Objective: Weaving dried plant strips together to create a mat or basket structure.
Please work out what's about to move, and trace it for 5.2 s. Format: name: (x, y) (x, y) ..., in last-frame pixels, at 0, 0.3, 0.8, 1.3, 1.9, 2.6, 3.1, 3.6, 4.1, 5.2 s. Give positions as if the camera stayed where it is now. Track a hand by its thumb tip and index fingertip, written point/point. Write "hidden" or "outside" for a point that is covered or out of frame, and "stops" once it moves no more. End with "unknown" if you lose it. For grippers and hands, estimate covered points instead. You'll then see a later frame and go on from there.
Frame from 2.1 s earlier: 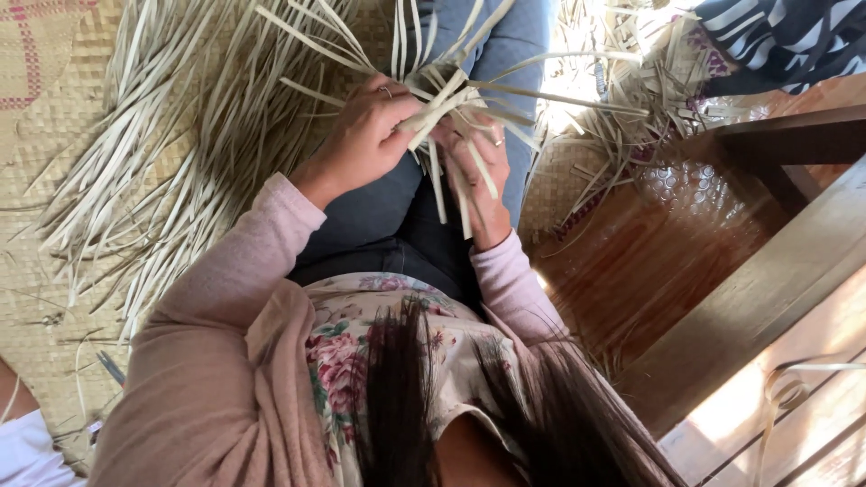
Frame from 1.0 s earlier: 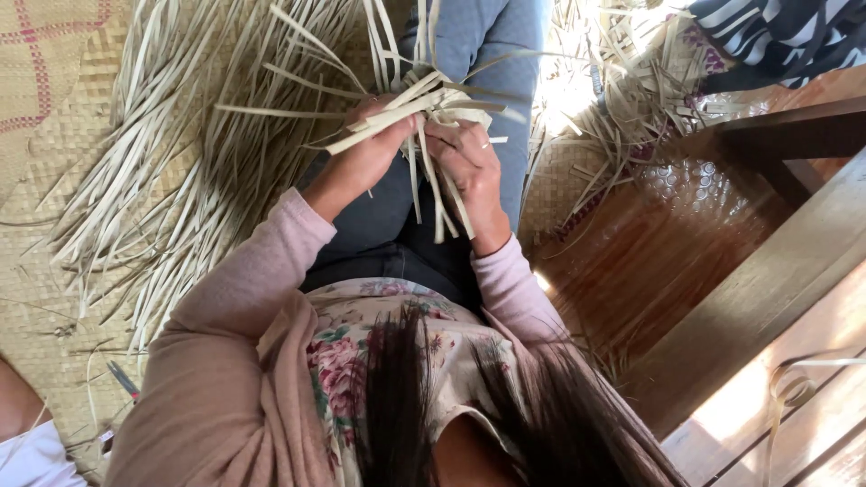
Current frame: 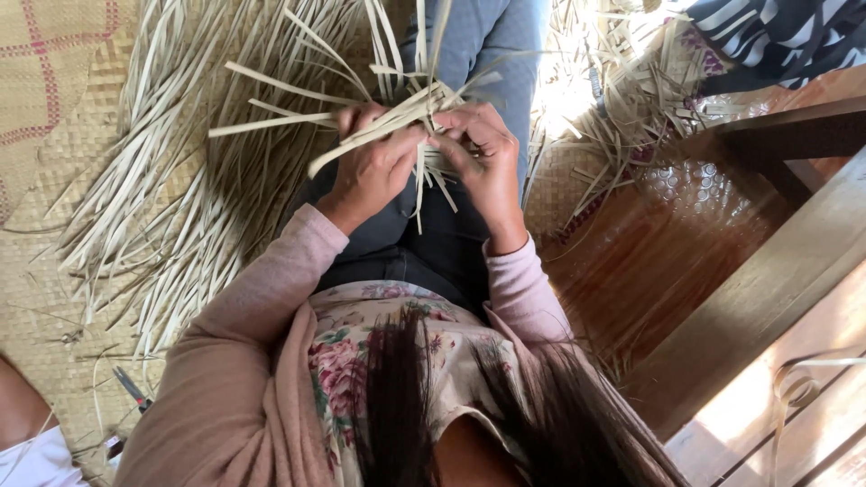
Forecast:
left hand: (418, 131)/(425, 134) (414, 132)/(414, 132) (417, 144)/(419, 141) (423, 108)/(404, 130) (402, 138)/(407, 142) (406, 145)/(394, 154) (408, 141)/(395, 156) (398, 155)/(395, 159) (413, 149)/(414, 136) (407, 149)/(415, 140)
right hand: (422, 134)/(434, 124) (425, 150)/(432, 159) (430, 152)/(429, 152) (419, 147)/(419, 139) (401, 159)/(417, 163) (430, 141)/(435, 143) (412, 151)/(411, 141) (416, 148)/(413, 134) (416, 168)/(410, 144) (413, 161)/(415, 146)

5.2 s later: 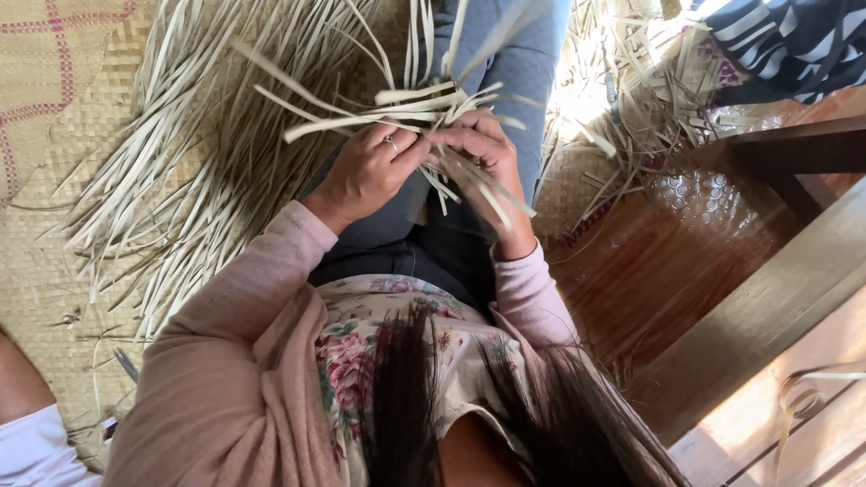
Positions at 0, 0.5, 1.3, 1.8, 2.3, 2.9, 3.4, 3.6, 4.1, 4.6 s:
left hand: (422, 145)/(430, 136) (423, 146)/(418, 153) (418, 144)/(420, 150) (434, 155)/(421, 155) (422, 137)/(420, 152) (426, 147)/(422, 143) (433, 139)/(433, 141) (432, 131)/(434, 136) (427, 136)/(420, 125) (434, 137)/(437, 117)
right hand: (428, 157)/(430, 143) (426, 154)/(429, 137) (422, 153)/(424, 154) (438, 142)/(432, 148) (438, 155)/(435, 160) (436, 176)/(437, 175) (455, 136)/(473, 135) (506, 118)/(533, 100) (434, 150)/(425, 154) (440, 139)/(441, 137)

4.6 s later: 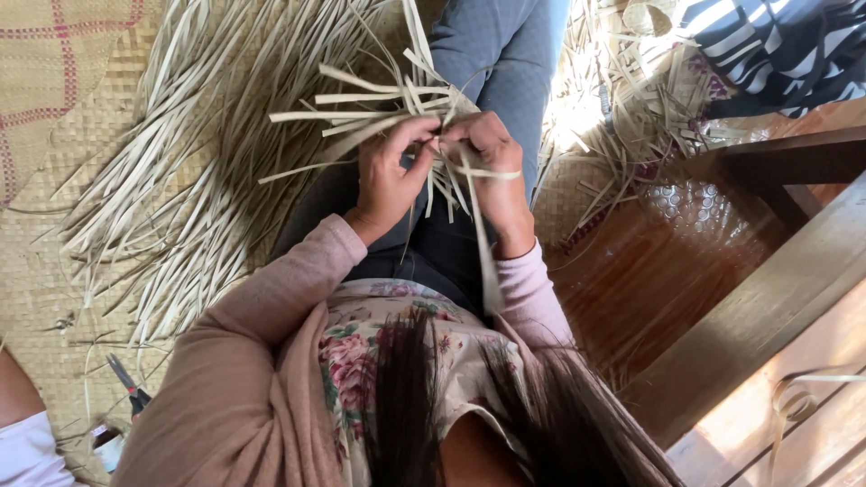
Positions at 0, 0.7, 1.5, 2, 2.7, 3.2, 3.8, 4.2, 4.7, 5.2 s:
left hand: (437, 141)/(441, 122) (402, 149)/(417, 140) (402, 157)/(411, 145) (424, 139)/(428, 151) (428, 155)/(426, 145) (424, 140)/(422, 150) (426, 145)/(420, 160) (427, 149)/(425, 152) (428, 147)/(439, 149) (434, 141)/(428, 148)
right hand: (444, 143)/(445, 141) (423, 163)/(421, 151) (407, 164)/(422, 167) (430, 161)/(437, 161) (454, 140)/(462, 143) (430, 157)/(434, 145) (433, 142)/(438, 147) (448, 150)/(434, 146) (436, 144)/(443, 146) (442, 164)/(433, 166)

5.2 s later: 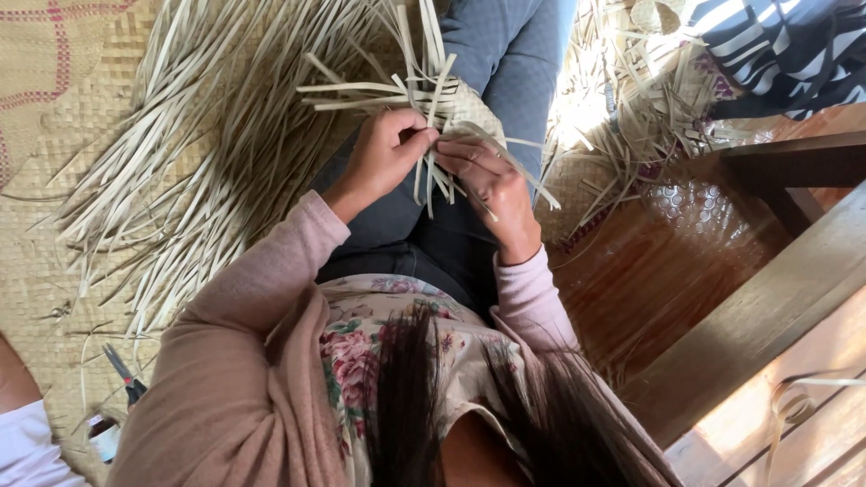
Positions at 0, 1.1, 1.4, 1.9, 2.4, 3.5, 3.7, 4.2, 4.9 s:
left hand: (434, 137)/(427, 143) (436, 136)/(431, 132) (434, 134)/(429, 127) (437, 119)/(429, 107) (401, 129)/(414, 132) (424, 145)/(426, 139) (421, 152)/(421, 154) (426, 153)/(422, 155) (423, 144)/(419, 157)
right hand: (443, 160)/(434, 162) (440, 142)/(438, 135) (427, 144)/(440, 142) (430, 146)/(446, 137) (440, 157)/(419, 146) (440, 149)/(433, 147) (436, 151)/(434, 149) (440, 147)/(453, 146) (469, 113)/(484, 116)

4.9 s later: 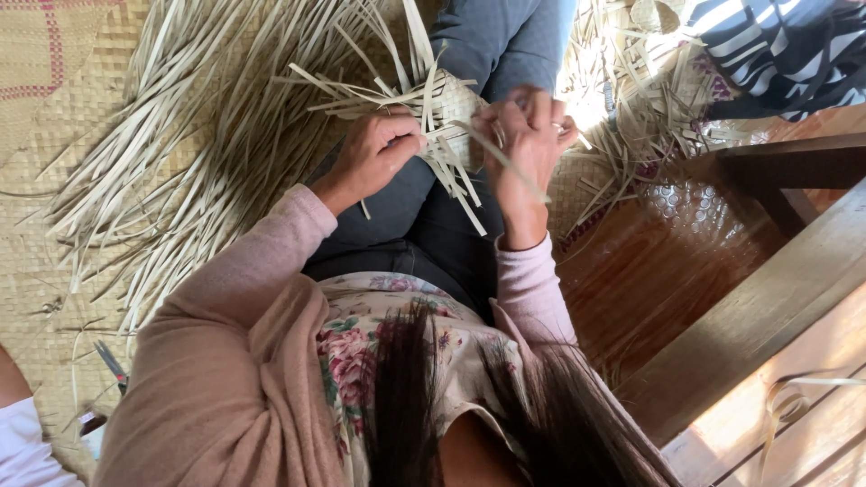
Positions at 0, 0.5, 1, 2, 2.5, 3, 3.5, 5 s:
left hand: (421, 142)/(417, 154) (423, 132)/(418, 152) (424, 139)/(423, 146) (436, 131)/(428, 137) (442, 137)/(441, 135) (437, 133)/(419, 122) (438, 124)/(441, 121) (421, 142)/(419, 141)
right hand: (467, 110)/(482, 113) (423, 143)/(423, 125) (447, 155)/(429, 148) (440, 155)/(432, 150) (442, 129)/(466, 104) (454, 142)/(433, 147) (447, 138)/(454, 147) (445, 135)/(450, 133)

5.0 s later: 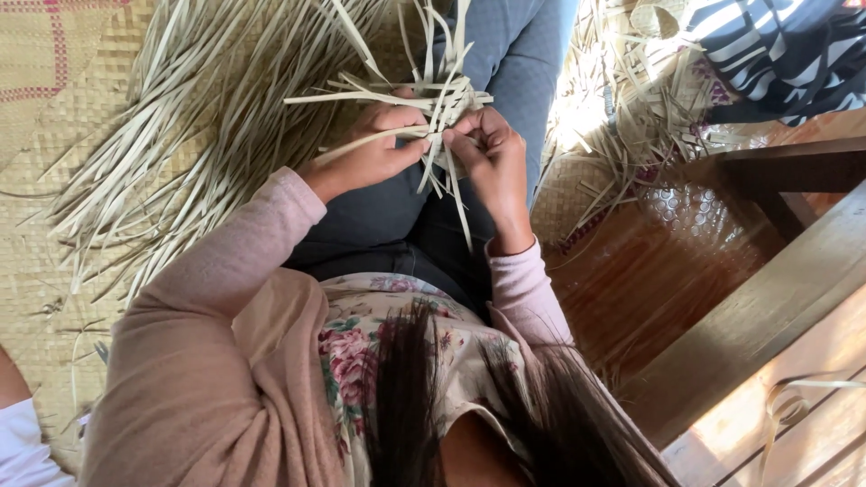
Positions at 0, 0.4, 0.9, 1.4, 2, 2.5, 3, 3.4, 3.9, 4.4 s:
left hand: (421, 145)/(420, 144) (419, 138)/(418, 146) (423, 143)/(418, 151) (425, 151)/(422, 159) (429, 147)/(425, 153) (435, 150)/(430, 161) (433, 148)/(430, 156) (442, 149)/(440, 147) (441, 148)/(443, 147) (440, 138)/(432, 148)
right hand: (446, 139)/(450, 137) (453, 141)/(459, 143) (419, 168)/(424, 143) (429, 141)/(432, 137) (431, 161)/(426, 156) (435, 138)/(452, 114) (432, 168)/(431, 165) (445, 138)/(444, 148) (448, 142)/(444, 134) (453, 143)/(448, 143)

